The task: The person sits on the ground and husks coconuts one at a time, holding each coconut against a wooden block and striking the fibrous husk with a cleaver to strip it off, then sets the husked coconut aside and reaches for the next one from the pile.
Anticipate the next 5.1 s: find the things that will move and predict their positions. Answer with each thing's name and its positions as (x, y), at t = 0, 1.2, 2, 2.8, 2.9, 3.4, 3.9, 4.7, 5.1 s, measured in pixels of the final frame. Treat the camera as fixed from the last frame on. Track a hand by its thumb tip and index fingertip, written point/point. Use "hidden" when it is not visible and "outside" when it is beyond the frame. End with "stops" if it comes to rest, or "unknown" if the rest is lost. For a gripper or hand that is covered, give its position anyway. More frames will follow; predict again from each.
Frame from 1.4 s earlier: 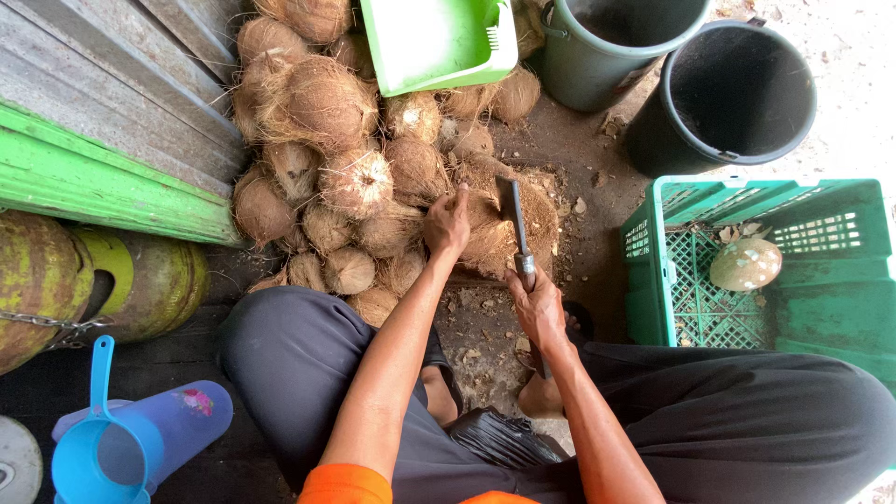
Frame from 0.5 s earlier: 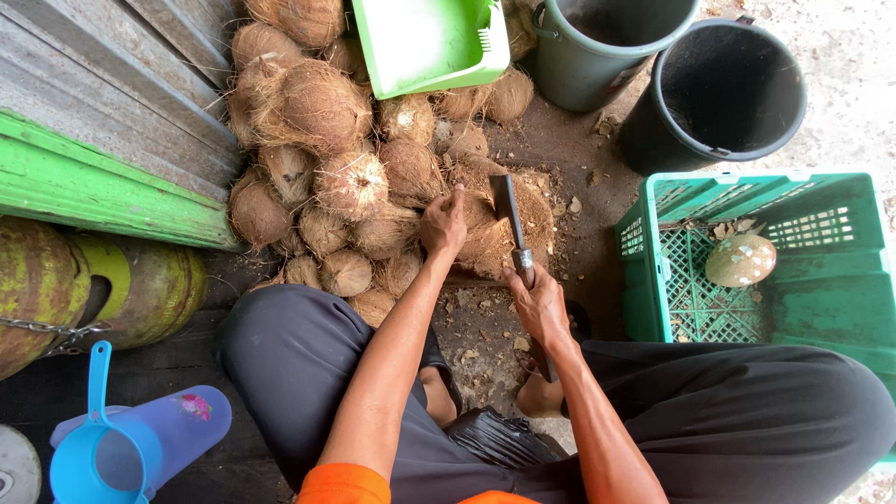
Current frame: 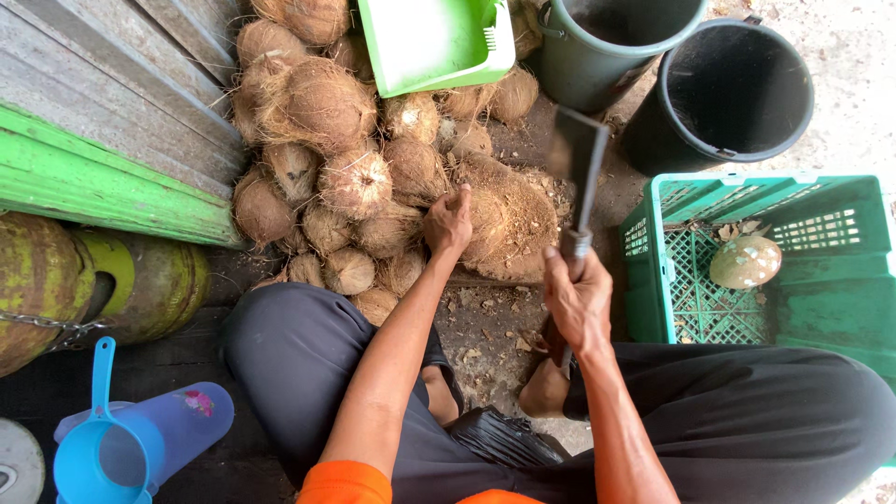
cleaver with wooden handle: (577, 231) (530, 255) (541, 254) (564, 238) (575, 238) (549, 252) (514, 256) stops
left hand: (463, 188)/(459, 207) (473, 188)/(468, 202) (475, 192)/(469, 207) (477, 199)/(460, 196) (463, 195)/(461, 212) (459, 191)/(458, 210) (462, 186)/(462, 199) (468, 198)/(453, 208) (476, 198)/(448, 196)
right hand: (549, 254)/(552, 266) (515, 276)/(521, 291) (523, 276)/(523, 277) (543, 261)/(551, 276) (548, 260)/(549, 279) (528, 268)/(522, 272) (498, 275)/(510, 294) (497, 270)/(512, 283) (497, 270)/(516, 288)

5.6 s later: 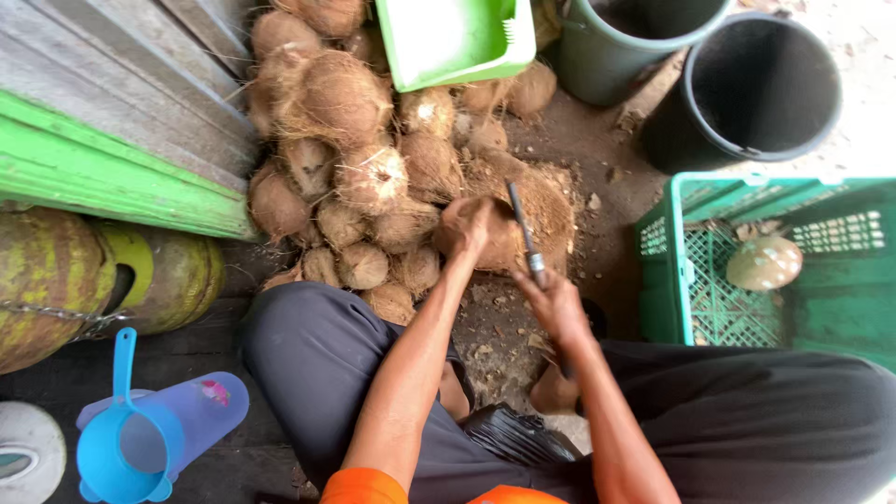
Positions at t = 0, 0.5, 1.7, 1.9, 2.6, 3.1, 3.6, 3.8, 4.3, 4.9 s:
cleaver with wooden handle: (533, 255) (553, 248) (540, 248) (529, 253) (529, 262) (524, 266) (541, 257) (559, 252) (527, 261) (532, 258)
left hand: (487, 197)/(478, 204) (497, 211)/(476, 186) (477, 179)/(470, 202) (481, 178)/(469, 191) (469, 213)/(452, 197) (480, 226)/(452, 184) (464, 183)/(467, 194) (470, 186)/(471, 207) (472, 183)/(469, 188) (479, 190)/(473, 192)
right hand: (516, 275)/(527, 294) (533, 263)/(539, 284) (518, 265)/(521, 272) (509, 269)/(519, 289) (517, 275)/(527, 299) (511, 281)/(520, 304) (523, 278)/(532, 301) (531, 267)/(529, 279) (511, 274)/(514, 293) (517, 269)/(518, 278)

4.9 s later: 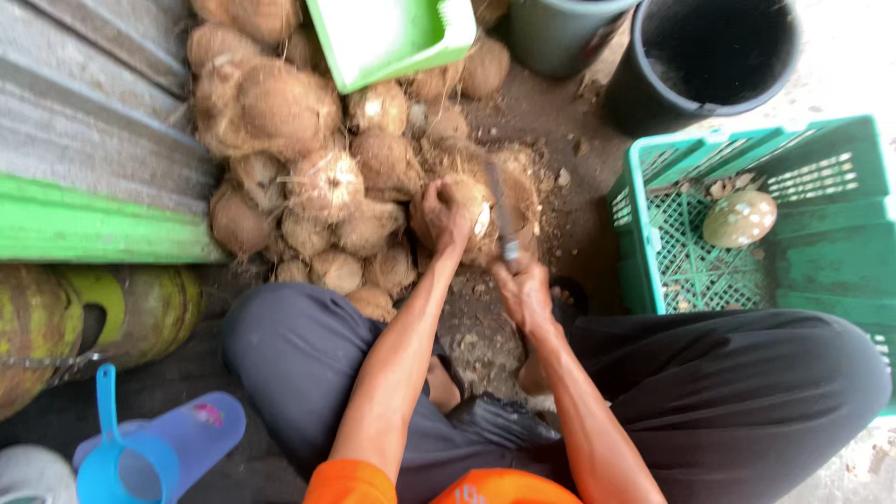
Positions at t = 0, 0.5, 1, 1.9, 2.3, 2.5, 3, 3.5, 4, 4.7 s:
cleaver with wooden handle: (508, 244) (524, 228) (507, 246) (509, 233) (502, 249) (504, 247) (500, 250) (510, 236) (499, 244) (504, 247)
brown coconut with chipped shell: (458, 210) (447, 214) (446, 212) (446, 212) (443, 222) (448, 218) stops
left hand: (451, 180)/(446, 182) (447, 187)/(430, 187) (438, 177)/(442, 197) (439, 183)/(442, 200) (451, 191)/(432, 190) (463, 197)/(444, 180) (434, 178)/(438, 192) (443, 182)/(439, 187) (456, 183)/(447, 184) (448, 184)/(445, 197)
right hand: (494, 256)/(498, 265) (508, 249)/(514, 243) (494, 266)/(508, 289) (495, 261)/(502, 268) (491, 267)/(505, 291) (492, 271)/(495, 282) (485, 270)/(496, 292) (494, 264)/(501, 280) (486, 266)/(492, 268) (490, 263)/(497, 270)

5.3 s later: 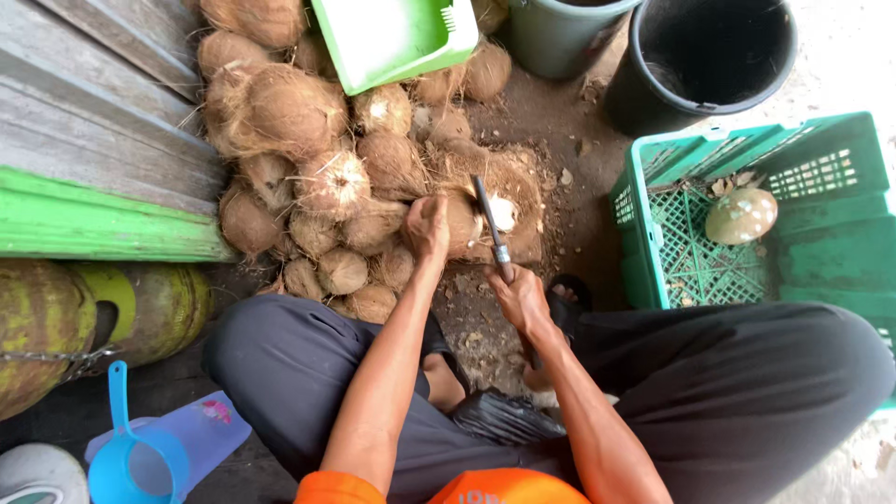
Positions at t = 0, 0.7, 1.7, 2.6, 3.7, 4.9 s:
cleaver with wooden handle: (498, 249) (540, 238) (509, 239) (534, 239) (507, 251) (496, 249)
right hand: (489, 272)/(499, 292) (512, 255)/(523, 281) (497, 264)/(505, 273) (506, 261)/(519, 288) (494, 267)/(501, 281) (487, 267)/(503, 287)

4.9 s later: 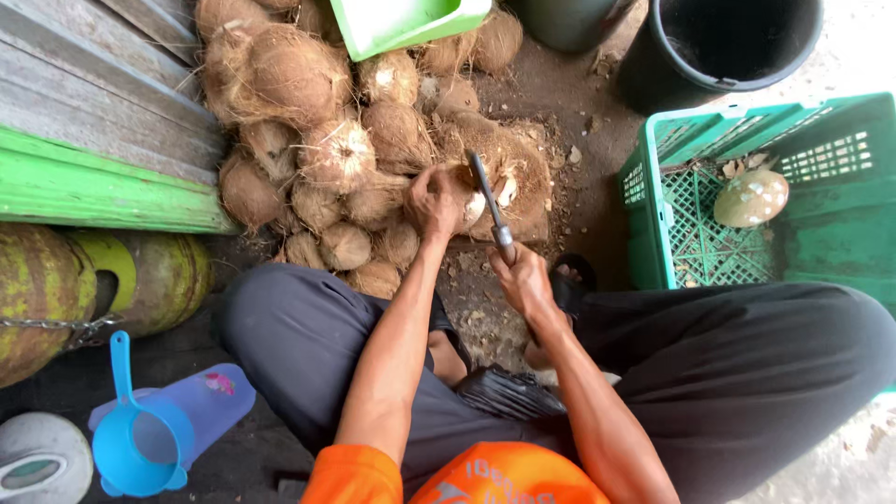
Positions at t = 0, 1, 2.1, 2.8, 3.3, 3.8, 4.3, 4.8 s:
cleaver with wooden handle: (500, 230) (504, 230) (516, 232) (508, 235) (517, 223) (539, 215) (536, 221) (503, 228)
left hand: (440, 162)/(442, 167) (441, 174)/(445, 180) (444, 171)/(446, 173) (449, 173)/(427, 163) (463, 167)/(432, 153) (444, 165)/(444, 183) (445, 163)/(442, 169) (443, 170)/(443, 180)
right hand: (491, 247)/(506, 267) (497, 255)/(497, 266) (499, 242)/(509, 262) (497, 255)/(505, 253) (501, 245)/(511, 252) (512, 241)/(509, 249) (509, 234)/(513, 251) (491, 249)/(498, 265)

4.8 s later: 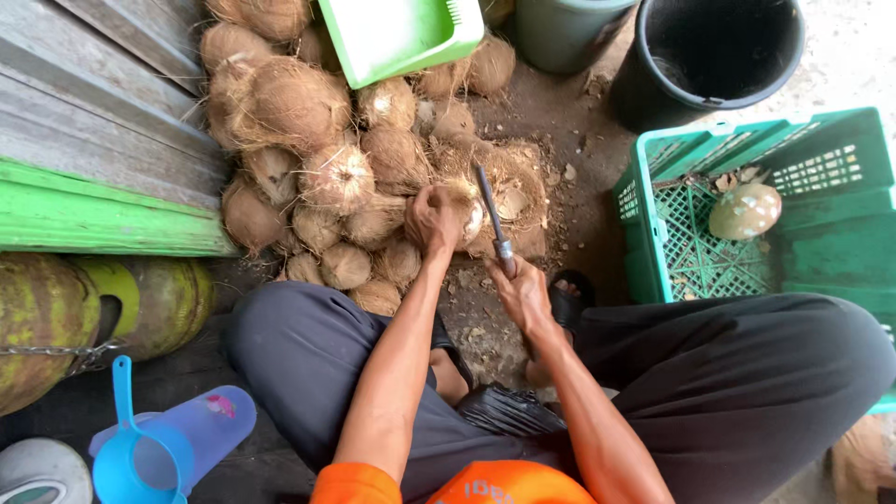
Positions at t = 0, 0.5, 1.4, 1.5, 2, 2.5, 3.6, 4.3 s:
cleaver with wooden handle: (501, 244) (512, 239) (531, 233) (496, 245) (526, 237) (540, 227) (504, 253) (535, 234)
right hand: (490, 265)/(498, 280) (497, 258)/(509, 280) (504, 252)/(514, 278) (485, 267)/(499, 283) (509, 254)/(513, 263) (514, 248)/(520, 269) (492, 270)/(512, 287) (508, 251)/(514, 275)

